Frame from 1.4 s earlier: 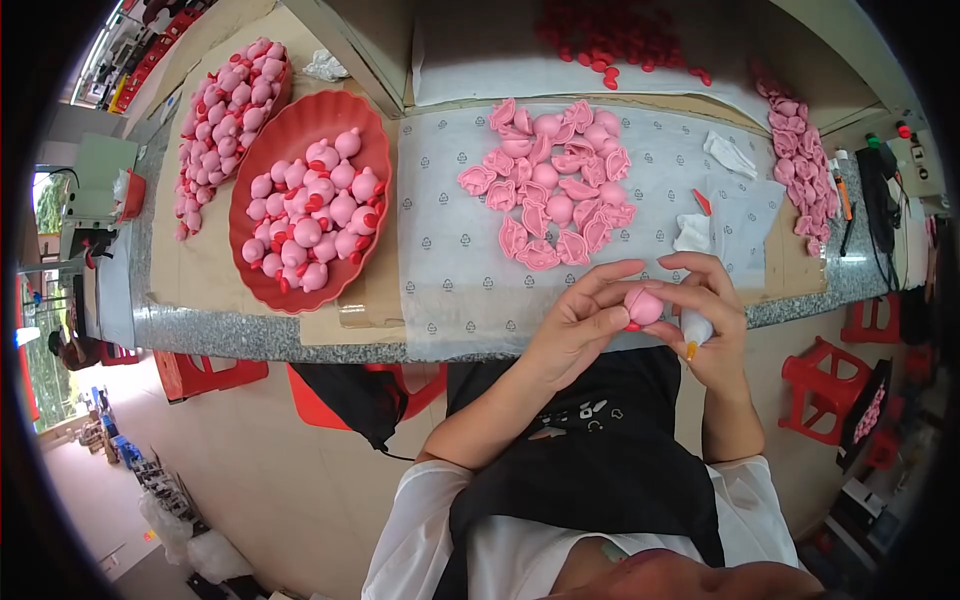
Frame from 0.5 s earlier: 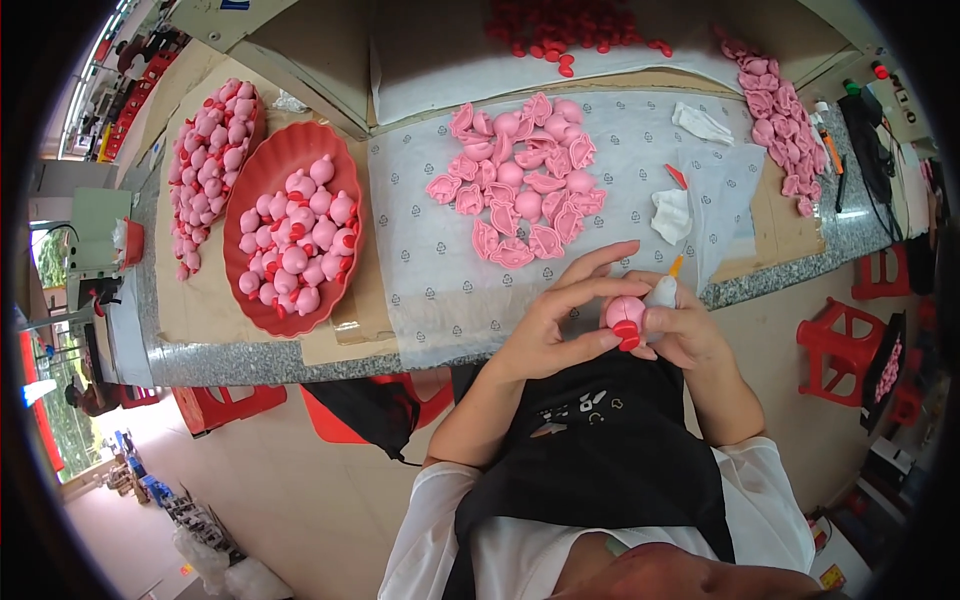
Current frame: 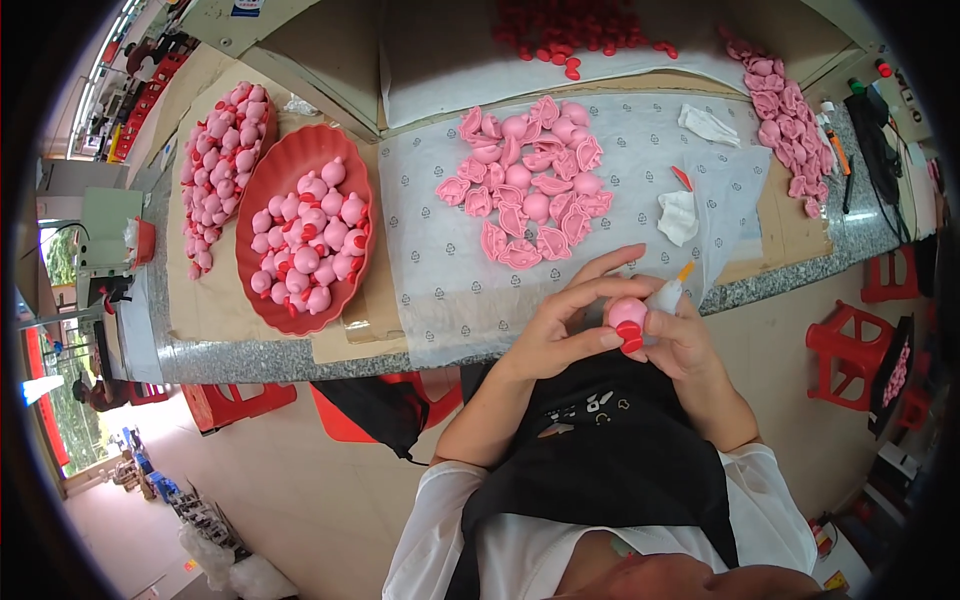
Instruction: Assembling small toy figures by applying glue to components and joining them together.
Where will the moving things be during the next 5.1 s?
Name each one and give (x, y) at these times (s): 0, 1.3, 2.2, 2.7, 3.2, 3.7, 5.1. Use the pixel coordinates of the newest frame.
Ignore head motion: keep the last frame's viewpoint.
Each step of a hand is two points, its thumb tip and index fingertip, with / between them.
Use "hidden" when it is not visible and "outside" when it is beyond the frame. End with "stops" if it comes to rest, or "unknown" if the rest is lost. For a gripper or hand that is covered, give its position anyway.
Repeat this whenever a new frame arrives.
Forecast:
glue bottle with orange nozzle: (665, 298) (670, 335) (693, 233) (624, 282) (700, 257) (612, 350) (675, 308)
pink toy figure with red feet: (627, 321) (600, 323) (557, 281) (568, 284) (579, 288) (569, 311) (598, 301)
crumpled white tissue: (678, 217) (678, 217) (673, 216) (577, 284) (656, 248) (581, 296) (665, 229)
left hand: (621, 349)/(643, 299) (575, 334)/(576, 318) (522, 276)/(567, 264) (546, 284)/(584, 264) (580, 299)/(584, 266) (585, 302)/(572, 273) (565, 315)/(573, 287)
right hand: (655, 315)/(619, 300) (612, 345)/(623, 323) (687, 232)/(690, 208) (580, 296)/(583, 273) (651, 254)/(655, 242) (580, 316)/(589, 300) (612, 318)/(624, 297)

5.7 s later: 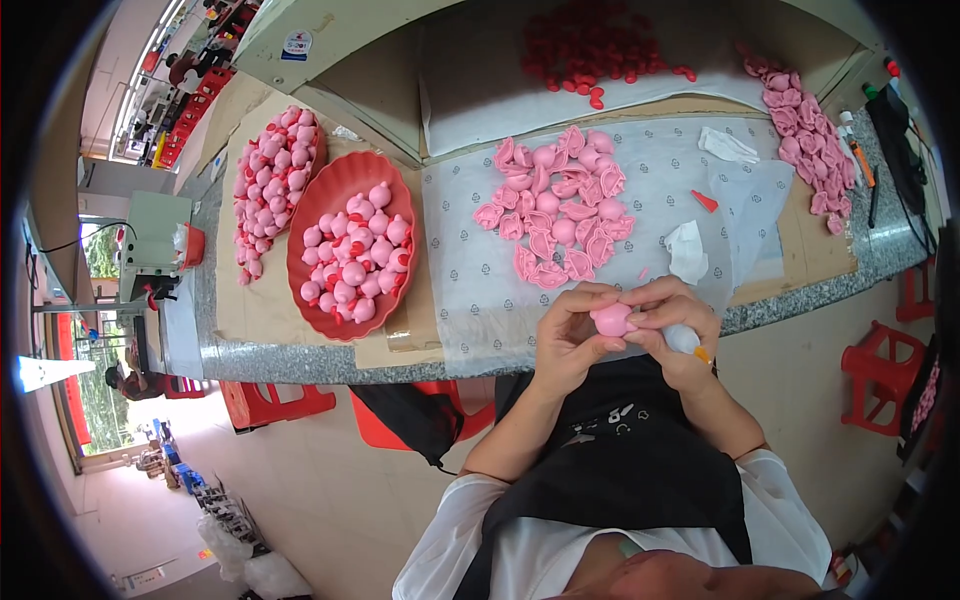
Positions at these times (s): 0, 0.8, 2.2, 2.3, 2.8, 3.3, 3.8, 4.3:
glue bottle with orange nozzle: (682, 339) (710, 365) (720, 96) (736, 137) (684, 314) (685, 320) (689, 320) (677, 318)
pink toy figure with red feet: (612, 319) (663, 380) hidden hidden hidden hidden hidden hidden
red toy feet piece: hidden hidden (695, 89) (703, 128) (635, 300) (642, 299) (648, 305) (644, 313)
pink toy half shell: (549, 274) (549, 274) (549, 274) (544, 278) (593, 293) (622, 302) (628, 314) (629, 312)
left hand: (624, 353)/(606, 301) (659, 366)/(676, 341) (516, 286)/(515, 259) (531, 289)/(531, 262) (601, 299)/(601, 274) (617, 314)/(614, 287) (632, 312)/(626, 308) (635, 305)/(611, 315)
right hand: (628, 336)/(638, 323) (673, 393)/(657, 361) (702, 99)/(705, 78) (705, 142)/(707, 121) (638, 319)/(638, 286) (639, 313)/(646, 285) (644, 320)/(642, 290) (635, 333)/(633, 305)

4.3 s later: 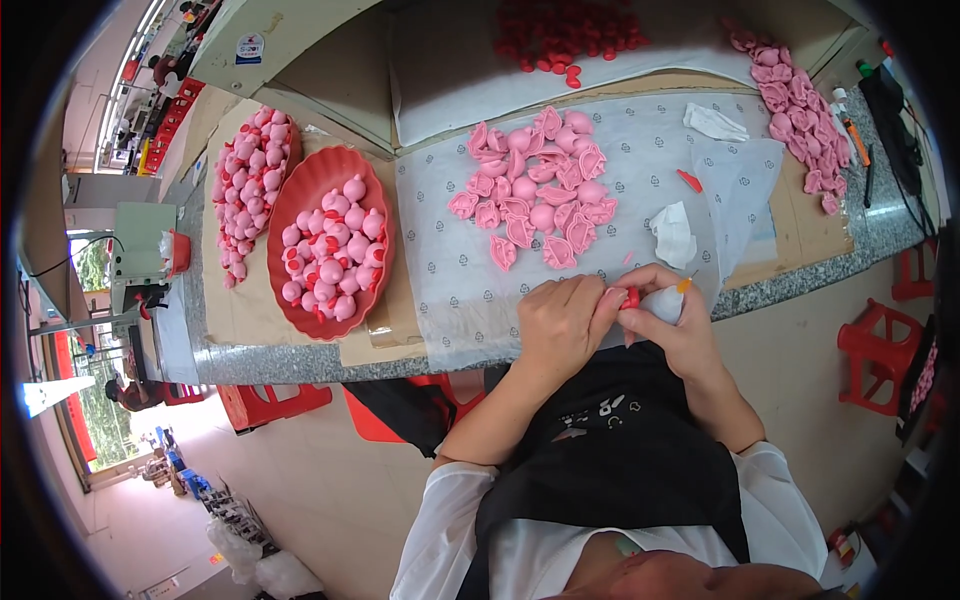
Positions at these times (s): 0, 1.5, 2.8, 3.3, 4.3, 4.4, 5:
glue bottle with orange nozzle: (665, 303) (714, 301) (676, 390) (671, 389) (686, 375) (687, 375) (695, 369)
red toy feet piece: (630, 298) (588, 317) (608, 338) stops
pink toy half shell: (614, 298) (584, 296) (610, 316) (613, 317) (608, 318) stops
left hand: (620, 290)/(595, 302) (556, 303)/(595, 262) (584, 327)/(620, 292) (585, 327)/(621, 293) (582, 332)/(613, 295) (580, 332)/(611, 295) (579, 333)/(604, 287)
right hand: (620, 321)/(617, 290) (708, 314)/(711, 281) (635, 426)/(694, 380) (632, 423)/(688, 381) (641, 406)/(697, 365) (643, 405)/(699, 364) (647, 397)/(709, 356)

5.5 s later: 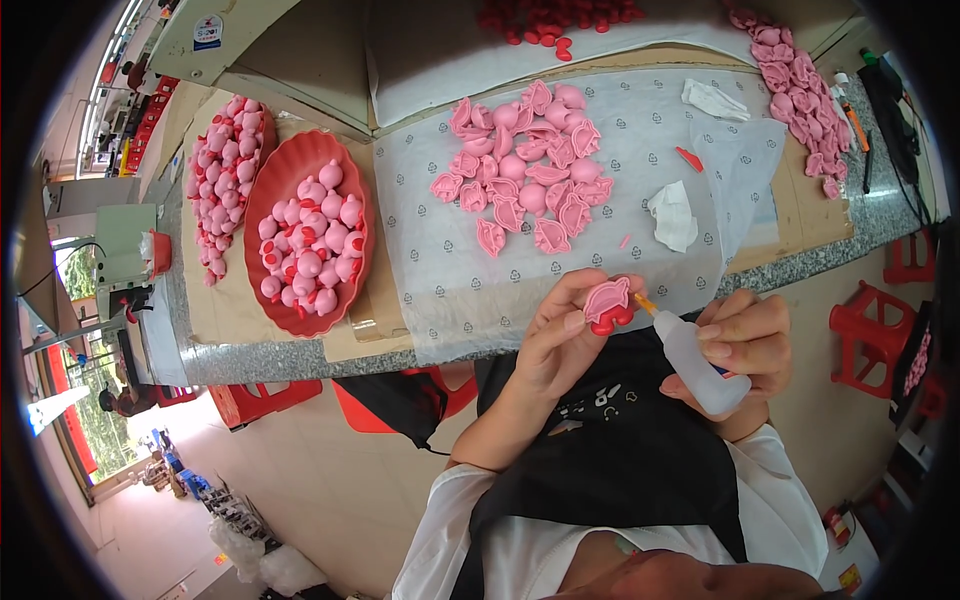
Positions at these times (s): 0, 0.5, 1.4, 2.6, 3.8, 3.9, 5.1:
glue bottle with orange nozzle: (698, 363) (691, 373) (707, 369) (682, 387) (855, 246) (858, 245) (678, 305)
red toy feet piece: (612, 321) (609, 316) (605, 315) hidden (551, 288) (556, 285) (589, 308)
pink toy half shell: (606, 298) (605, 294) (600, 291) hidden (545, 264) (550, 261) (594, 280)
right hand: (646, 391)/(714, 353) (646, 400)/(701, 365) (659, 405)/(728, 364) (635, 423)/(696, 378) (829, 240)/(846, 224) (836, 231)/(852, 215) (622, 325)/(621, 271)

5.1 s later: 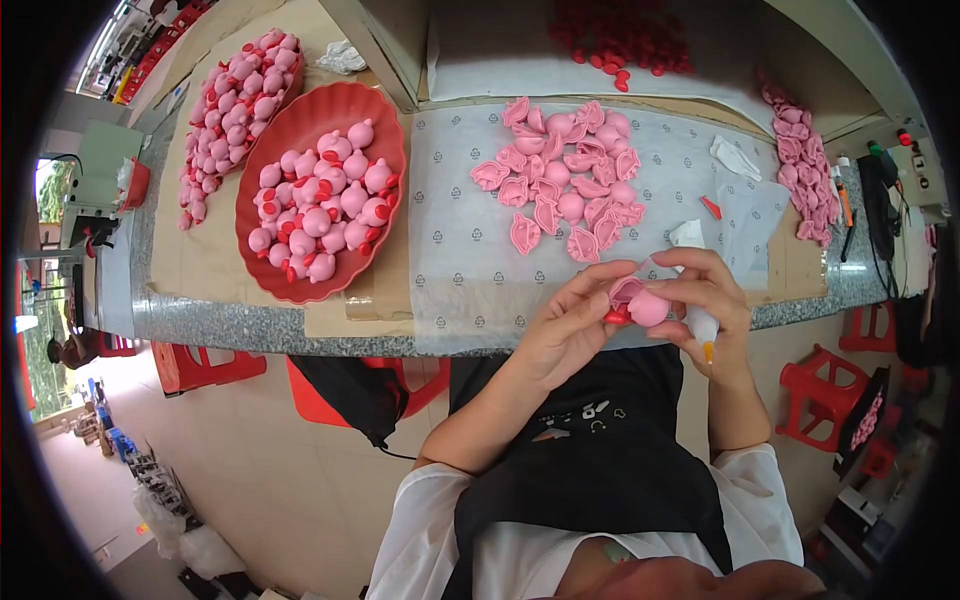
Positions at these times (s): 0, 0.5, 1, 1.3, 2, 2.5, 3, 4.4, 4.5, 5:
glue bottle with orange nozzle: (702, 322) (703, 320) (711, 292) (676, 296) (695, 317) (685, 343) (690, 332) (729, 286) (717, 301) (746, 294)
crumpled white tissue: (687, 235) (687, 235) (687, 235) (687, 235) (687, 235) (687, 235) (687, 235) (687, 261) (660, 277) (698, 285)
red toy feet piece: (617, 316) (635, 326) (658, 323) (644, 320) (626, 308) (609, 320) hidden (615, 305) (620, 311) (644, 318)
pink toy half shell: (626, 291) (637, 299) (657, 298) (634, 298) (652, 296) (633, 315) (619, 311) (599, 283) (605, 289) (627, 306)
pink toy half shell: (648, 307) (650, 309) (672, 301) (648, 298) (650, 311) (633, 326) (618, 322) (613, 281) (618, 287) (629, 296)
left hand: (598, 295)/(624, 257) (623, 309)/(643, 264) (633, 322)/(641, 260) (635, 330)/(657, 279) (633, 338)/(634, 276) (617, 336)/(618, 311) (594, 330)/(598, 311) (584, 283)/(617, 262) (597, 289)/(625, 267) (636, 321)/(631, 277)
right hand: (647, 336)/(657, 286) (649, 335)/(655, 288) (677, 327)/(657, 289) (660, 295)/(638, 288) (643, 330)/(665, 287) (623, 348)/(647, 307) (632, 340)/(644, 324) (690, 278)/(697, 262) (668, 287)/(680, 270) (683, 304)/(693, 281)

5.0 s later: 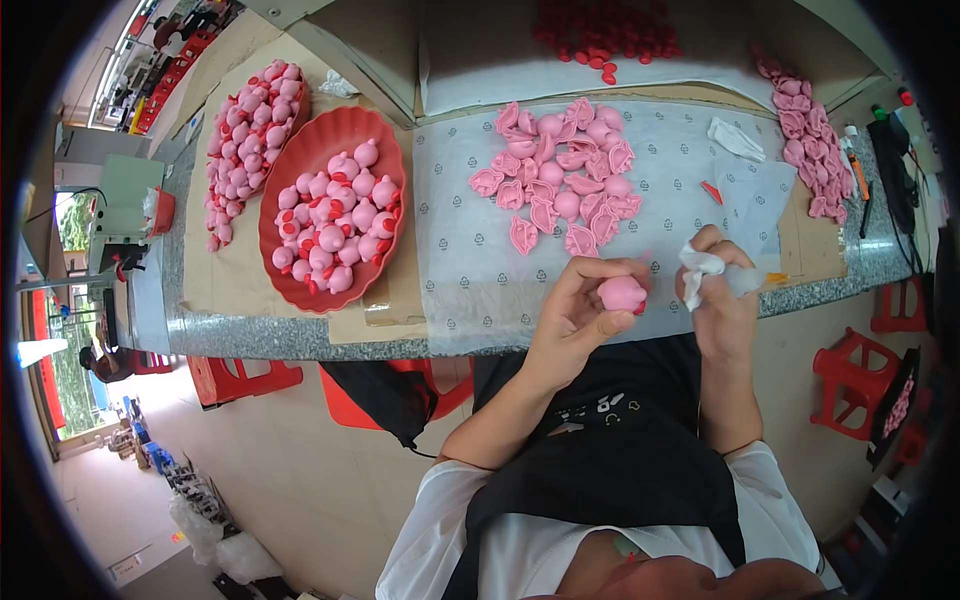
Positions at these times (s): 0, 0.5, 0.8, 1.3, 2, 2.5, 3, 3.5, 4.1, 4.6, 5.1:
glue bottle with orange nozzle: (742, 279) (649, 334) (716, 287) (691, 339) (678, 352) (800, 474) (837, 452) (798, 432) (728, 448) (728, 409) (712, 353)
crumpled white tissue: (698, 273) (619, 289) (683, 265) (697, 239) stops
red toy feet piece: (639, 309) (601, 301) (600, 291) hidden hidden (712, 461) (793, 420) (739, 414) (687, 407) (681, 365) hidden
pink toy half shell: (621, 298) (618, 284) (616, 276) (649, 315) (633, 315) (745, 451) (817, 419) (777, 403) (707, 412) (698, 374) (645, 324)
pink toy half shell: (622, 288) (621, 285) (621, 283) (651, 321) (636, 327) (744, 464) (812, 430) (773, 411) (700, 422) (694, 383) (643, 334)
left hand: (629, 313)/(625, 270) (619, 293)/(617, 263) (630, 299)/(626, 259) (651, 338)/(645, 311) (646, 337)/(640, 320) (736, 475)/(757, 487) (804, 458)/(818, 464) (774, 425)/(770, 421) (697, 433)/(704, 382) (691, 384)/(692, 356) (613, 334)/(615, 315)
right hand: (678, 294)/(686, 269) (616, 299)/(635, 284) (668, 287)/(691, 259) (640, 328)/(657, 297) (630, 328)/(649, 309) (753, 450)/(762, 448) (791, 447)/(823, 421) (756, 424)/(794, 395) (686, 420)/(726, 422) (678, 389)/(705, 370) (648, 357)/(664, 337)

